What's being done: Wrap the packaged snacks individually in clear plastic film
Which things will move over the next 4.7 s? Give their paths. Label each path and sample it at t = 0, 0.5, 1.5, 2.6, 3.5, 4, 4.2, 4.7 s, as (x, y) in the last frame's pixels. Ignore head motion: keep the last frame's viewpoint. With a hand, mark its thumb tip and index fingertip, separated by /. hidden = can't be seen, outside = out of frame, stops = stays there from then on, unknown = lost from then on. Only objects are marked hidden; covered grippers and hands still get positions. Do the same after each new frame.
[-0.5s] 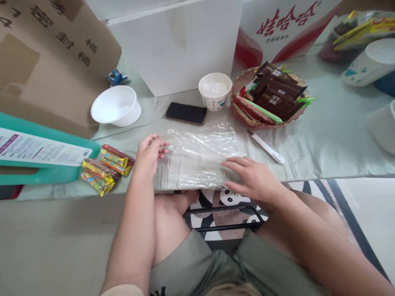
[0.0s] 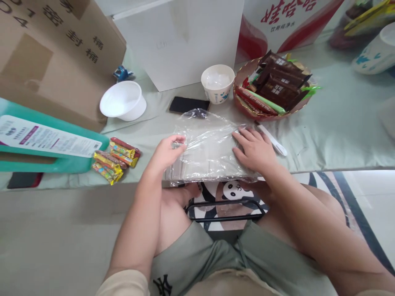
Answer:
sheet of clear plastic film: (209, 150) (214, 146) (215, 147) (214, 151) (223, 215) (211, 160) (215, 157) (216, 165)
left hand: (186, 146)/(186, 140) (199, 182)/(215, 166) (188, 178)/(195, 165) (176, 149)/(178, 154) (179, 140)/(183, 147) (216, 162)/(213, 159) (209, 162)/(209, 160) (203, 160)/(202, 162)
right hand: (234, 147)/(231, 136) (228, 161)/(223, 152) (242, 158)/(239, 157) (249, 140)/(252, 129) (230, 175)/(231, 183) (220, 168)/(218, 165) (223, 161)/(220, 164) (225, 153)/(232, 156)

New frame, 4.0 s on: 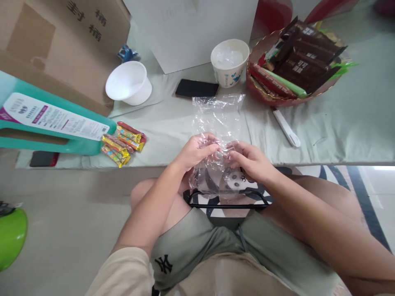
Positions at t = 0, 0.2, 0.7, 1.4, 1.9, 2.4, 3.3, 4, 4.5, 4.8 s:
sheet of clear plastic film: (217, 146) (221, 143) (222, 151) (214, 146) (218, 139) (220, 143) (223, 148) (238, 19) hidden hidden
left hand: (222, 148)/(219, 146) (215, 148)/(215, 146) (209, 145)/(207, 147) (205, 142)/(202, 131) (213, 139)/(210, 136) (200, 134)/(199, 137) (230, 153)/(229, 138) (229, 36)/(235, 32) (225, 66)/(233, 59) (226, 74)/(230, 68)
right hand: (226, 154)/(223, 152) (229, 147)/(226, 150) (233, 139)/(239, 143) (228, 142)/(237, 121) (229, 137)/(231, 131) (239, 134)/(239, 135) (226, 152)/(225, 152) (226, 136)/(222, 138) (224, 139)/(219, 142) (222, 139)/(218, 143)

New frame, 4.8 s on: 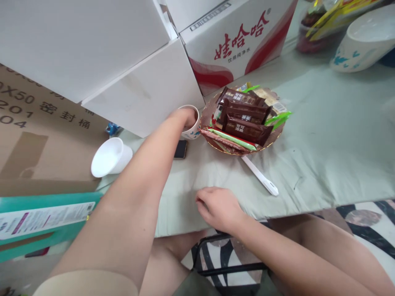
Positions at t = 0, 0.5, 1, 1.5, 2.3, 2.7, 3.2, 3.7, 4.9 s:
red basket of assorted snacks: (243, 122) (243, 122) (245, 123) (253, 120) (315, 94) (358, 74) (353, 75) (349, 71) (366, 59)
paper cup with blue print: (364, 41) (364, 41) (364, 41) (364, 41) (364, 41) (364, 41) (379, 27) (381, 14) hidden
clear tub of yellow snack packets: (330, 23) (330, 23) (330, 23) (330, 23) (330, 23) (330, 23) (330, 23) outside outside
left hand: (195, 129)/(196, 125) (179, 114)/(181, 114) (227, 156)/(230, 110) (227, 159)/(230, 97) (274, 137)/(297, 78) (317, 108)/(339, 49) (378, 44)/(383, 24) (363, 41)/(371, 21) (303, 114)/(336, 78)
right hand: (200, 202)/(198, 205) (204, 204)/(201, 208) (221, 180)/(218, 181) (284, 139)/(278, 127) (329, 123)/(342, 109) (346, 115)/(357, 100) (335, 121)/(344, 104) (333, 118)/(341, 101) (322, 122)/(340, 104)

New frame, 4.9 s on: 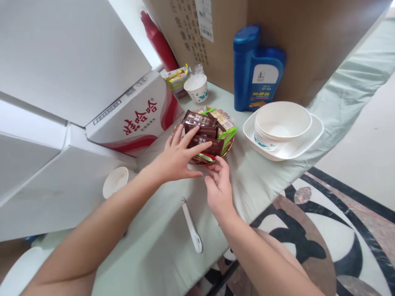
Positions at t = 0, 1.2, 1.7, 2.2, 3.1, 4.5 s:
red basket of assorted snacks: (206, 138) (202, 95) (203, 92) (195, 83) (190, 91) hidden
paper cup with blue print: (118, 183) (118, 183) (118, 183) (118, 183) (174, 148) hidden
left hand: (198, 171)/(205, 144) (219, 116)/(211, 87) (212, 109)/(207, 95) (206, 98)/(199, 83) (180, 157)/(176, 147) outside
right hand: (207, 178)/(215, 159) (207, 180)/(211, 165) (204, 187)/(207, 170) (202, 190)/(202, 173) (185, 202)/(184, 187) outside/(105, 276)

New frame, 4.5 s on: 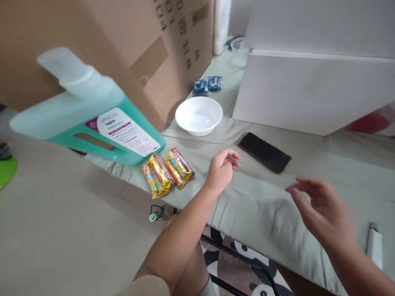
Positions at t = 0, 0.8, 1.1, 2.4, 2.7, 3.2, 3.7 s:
white plastic bowl: (199, 116) (314, 156) (331, 171) stops
blue snack packet: (200, 86) (200, 86) (200, 86) (202, 131) (215, 159) stops
blue snack packet: (214, 83) (214, 83) (214, 83) (214, 134) (230, 161) (237, 156) (237, 156)
clear plastic bowl: (239, 51) (239, 51) (239, 51) (239, 51) (239, 51) (214, 75) (203, 95)
left hand: (233, 165)/(242, 159) (212, 158)/(215, 159) (228, 159)/(228, 155) (243, 176)/(238, 174) (251, 212)/(237, 205) (242, 194)/(237, 191) (249, 201)/(250, 202)
right hand: (292, 188)/(295, 180) (303, 181)/(302, 183) (319, 188)/(318, 180) (206, 141)/(201, 125) (217, 173)/(211, 152) (206, 82)/(214, 79) (203, 104)/(202, 103)

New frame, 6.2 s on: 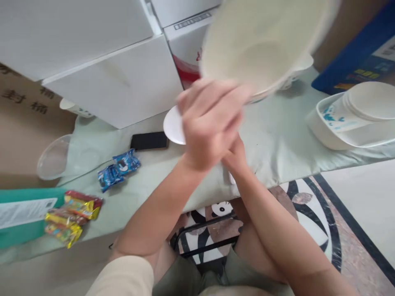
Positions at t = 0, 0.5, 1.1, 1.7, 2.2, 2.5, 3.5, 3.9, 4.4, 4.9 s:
white plastic bowl: (175, 126) (204, 120) (225, 109) stops
blue snack packet: (127, 162) (127, 162) (127, 162) (128, 165) (130, 157) (156, 163) (171, 157) (152, 149) (177, 168) (161, 156)
empty paper cup with blue print: (265, 45) (169, 149) (177, 122) stops
white utility knife: hidden hidden (230, 167) (230, 167) (230, 167) (230, 167) (177, 169) (191, 166) (198, 160) (198, 160)
left hand: (234, 98)/(255, 93) (165, 167)/(176, 160) (165, 160)/(167, 159) (142, 172)/(138, 164) (128, 172)/(127, 165) (125, 175)/(146, 164) (159, 158)/(159, 152) (135, 154)/(140, 149) (167, 168)/(172, 157) (146, 151)/(156, 153)

